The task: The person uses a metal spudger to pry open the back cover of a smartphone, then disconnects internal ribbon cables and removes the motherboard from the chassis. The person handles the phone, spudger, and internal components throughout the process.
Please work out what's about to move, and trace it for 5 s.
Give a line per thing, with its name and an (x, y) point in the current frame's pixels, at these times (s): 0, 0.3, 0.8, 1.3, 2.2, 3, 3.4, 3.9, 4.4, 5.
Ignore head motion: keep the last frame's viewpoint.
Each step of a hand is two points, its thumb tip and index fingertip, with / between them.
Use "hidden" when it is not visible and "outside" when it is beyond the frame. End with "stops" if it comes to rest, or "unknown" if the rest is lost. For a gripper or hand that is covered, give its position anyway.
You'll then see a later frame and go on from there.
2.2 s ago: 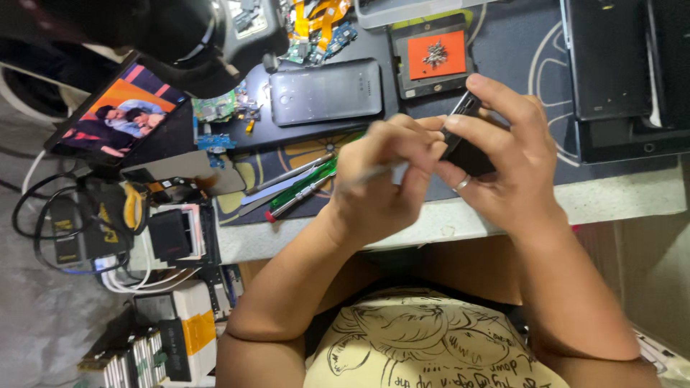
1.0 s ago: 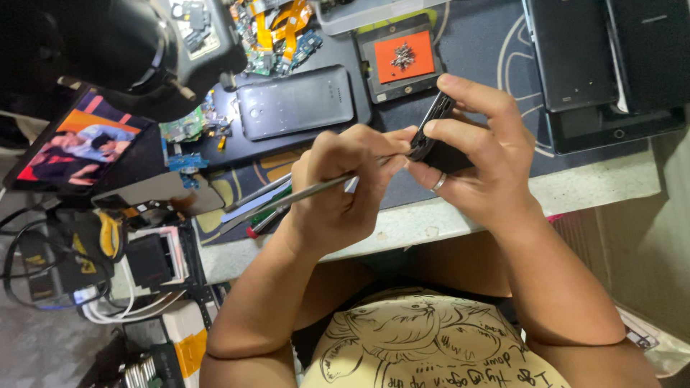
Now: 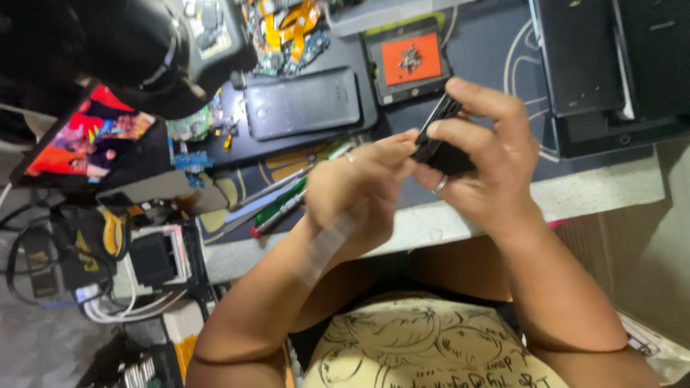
metal spudger: (347, 224) (322, 116) (327, 134) (348, 196) (357, 155) (369, 167) (375, 168) (428, 226) (388, 201) (384, 181)
smartphone chassis with blue motherboard: (437, 129) (436, 129) (439, 130) (438, 128) (441, 122) (446, 124) (455, 114) (464, 115) stops
black plastic phone midframe: (445, 140) (447, 138) (448, 139) (446, 138) (445, 126) (450, 126) (459, 117) (468, 117) stops
left hand: (404, 166)/(396, 174) (388, 136)/(351, 122) (393, 147)/(351, 134) (408, 154)/(386, 165) (419, 138)/(400, 151) (420, 148)/(403, 156) (429, 142)/(410, 153) (450, 171)/(441, 184) (433, 154)/(419, 172) (422, 153)/(404, 174)
right hand: (404, 163)/(437, 127) (403, 159)/(438, 123) (406, 163)/(440, 129) (404, 166)/(428, 121) (418, 144)/(467, 92) (450, 112)/(483, 72) (451, 111)/(484, 75) (456, 117)/(487, 85) (443, 133)/(493, 91) (446, 136)/(491, 94)

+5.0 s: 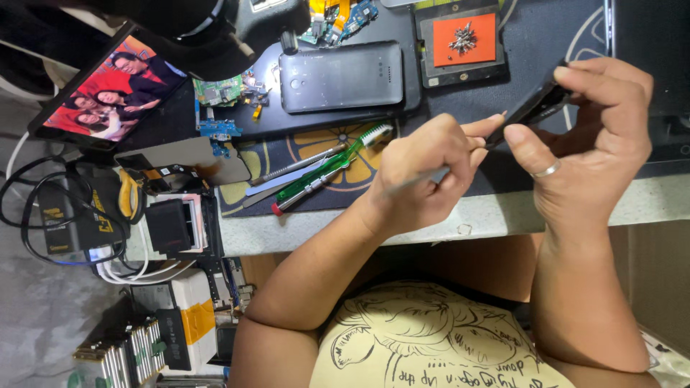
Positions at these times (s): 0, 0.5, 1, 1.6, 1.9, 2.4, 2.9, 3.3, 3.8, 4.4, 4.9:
metal spudger: (433, 174) (435, 181) (418, 150) (421, 163) (422, 159) (433, 153) (456, 189) (448, 176) (441, 169) (364, 153) (382, 166)
smartphone chassis with blue motherboard: (523, 110) (524, 110) (522, 117) (522, 117) (522, 115) (526, 115) (525, 112) (512, 134) (498, 141) (474, 142) (477, 142)
black plastic phone midframe: (527, 114) (528, 114) (529, 122) (529, 122) (529, 120) (533, 121) (530, 120) (516, 146) (501, 159) (478, 157) (479, 160)
left hand: (481, 148)/(457, 168) (484, 154)/(464, 172) (475, 149)/(454, 148) (482, 152)/(464, 155) (482, 148)/(463, 154) (476, 157)/(469, 155) (467, 173)/(473, 171) (456, 175)/(457, 173) (453, 162)/(457, 163) (414, 158)/(390, 141) (420, 164)/(405, 149)
right hand: (503, 132)/(561, 91) (510, 129)/(564, 92) (527, 122)/(577, 79) (524, 122)/(574, 78) (521, 125)/(571, 80) (514, 129)/(566, 81) (528, 122)/(578, 83) (501, 156)/(557, 130) (461, 157)/(470, 149) (447, 161)/(469, 148) (453, 164)/(470, 153)

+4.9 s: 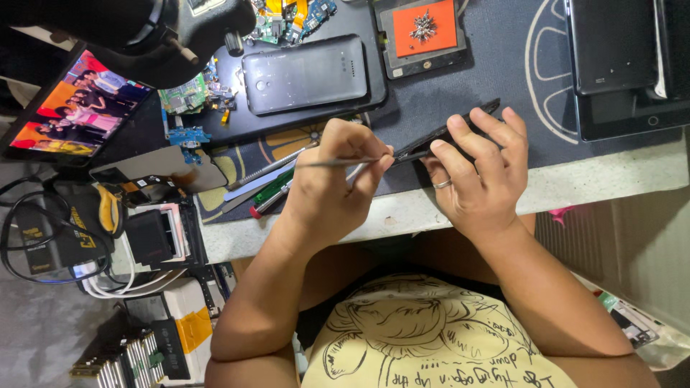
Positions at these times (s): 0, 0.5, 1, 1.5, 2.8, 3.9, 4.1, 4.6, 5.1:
metal spudger: (347, 162) (378, 179) (348, 153) (389, 209) (296, 159) (287, 168) (292, 167) (283, 159) (283, 160)
smartphone chassis with blue motherboard: (444, 129) (452, 129) (446, 130) (449, 125) (424, 122) (409, 139) (406, 136) (415, 126) (414, 129)
black plastic phone midframe: (447, 148) (457, 147) (454, 144) (458, 146) (441, 176) (437, 182) stops
thin red antenna cable: hidden hidden hidden hidden (408, 120) (402, 132) (401, 134) (444, 68) (440, 71)
left hand: (387, 156)/(368, 143) (389, 164)/(393, 161) (390, 154)/(371, 150) (387, 177)/(397, 177) (360, 142)/(333, 142) (357, 143)/(335, 147) (356, 143)/(333, 147) (349, 134)/(325, 137) (351, 133)/(326, 136)
right hand: (423, 153)/(438, 141) (422, 155)/(439, 142) (418, 154)/(407, 150) (417, 154)/(411, 150) (424, 215)/(418, 206) (408, 125)/(390, 124) (417, 116)/(415, 112) (449, 53)/(455, 48) (444, 57)/(457, 60)

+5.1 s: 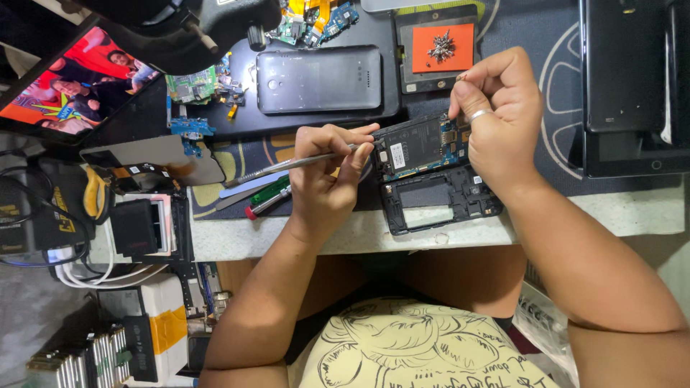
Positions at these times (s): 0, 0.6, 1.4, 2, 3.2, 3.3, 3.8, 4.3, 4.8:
metal spudger: (296, 163) (298, 165) (293, 164) (295, 166) (294, 168) (305, 164) (307, 165) (313, 169) (317, 191)
smartphone chassis with blue motherboard: (428, 145) (419, 146) (419, 146) (415, 140) (437, 130) (436, 130) (438, 135) stops
black plastic phone midframe: (442, 200) (442, 200) (442, 200) (434, 201) (429, 183) stops
thin red antenna cable: (455, 95) hidden hidden (429, 207) (428, 185) (428, 185) (428, 185) hidden hidden
left hand: (366, 144)/(342, 143) (367, 144)/(348, 144) (363, 142)/(346, 144) (355, 144)/(331, 145) (361, 139)/(333, 140) (360, 140)/(333, 141) (362, 143)/(335, 142) (364, 143)/(341, 144) (367, 157)/(360, 157)
right hand: (459, 83)/(472, 86) (452, 94)/(467, 100) (476, 82)/(498, 76) (444, 197)/(438, 183) (442, 170)/(471, 68) (443, 169)/(475, 66) (447, 179)/(476, 63) (445, 176)/(470, 68) (449, 176)/(468, 73)

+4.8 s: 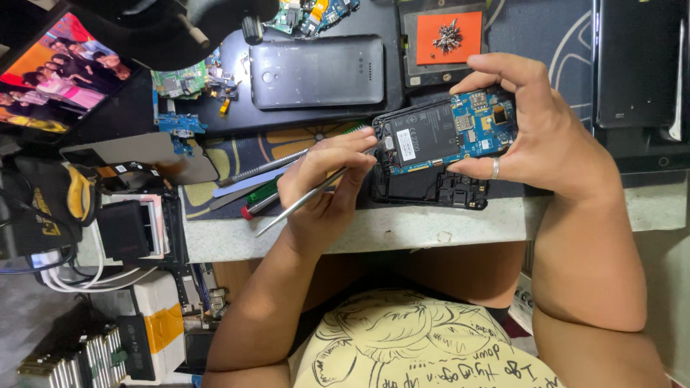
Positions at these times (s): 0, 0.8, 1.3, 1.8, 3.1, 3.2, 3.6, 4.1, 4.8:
metal spudger: (316, 192) (339, 209) (347, 211) (368, 206) (390, 201) (391, 205) (409, 205) (408, 204) (412, 208)
smartphone chassis with blue motherboard: (445, 130) (446, 134) (445, 136) (427, 154) (422, 165) stops
left hand: (370, 155)/(363, 155) (397, 182)/(376, 179) (401, 181)/(383, 179) (404, 170)/(407, 160) (414, 177)/(407, 171) (414, 176)/(409, 170) (411, 185)/(417, 168) (410, 185)/(418, 163) (416, 181)/(419, 172)
right hand: (455, 172)/(481, 63) (457, 173)/(477, 64) (455, 176)/(473, 66) (442, 193)/(433, 107) (455, 140)/(460, 142) (455, 143)/(459, 145) (446, 140)/(446, 133) (438, 139)/(446, 127) (455, 135)/(437, 128)

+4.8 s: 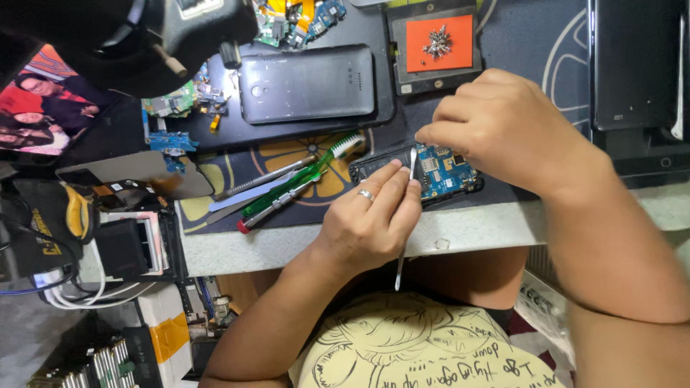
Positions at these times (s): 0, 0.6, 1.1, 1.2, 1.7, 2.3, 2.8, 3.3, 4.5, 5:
right hand: (447, 145)/(429, 138) (453, 148)/(429, 133) (461, 154)/(466, 137) (464, 151)/(472, 138) (463, 108)/(438, 99) (470, 65)/(439, 74) (462, 59)/(428, 73) (480, 39)/(439, 60) (449, 103)/(447, 88) (425, 148)/(431, 135)

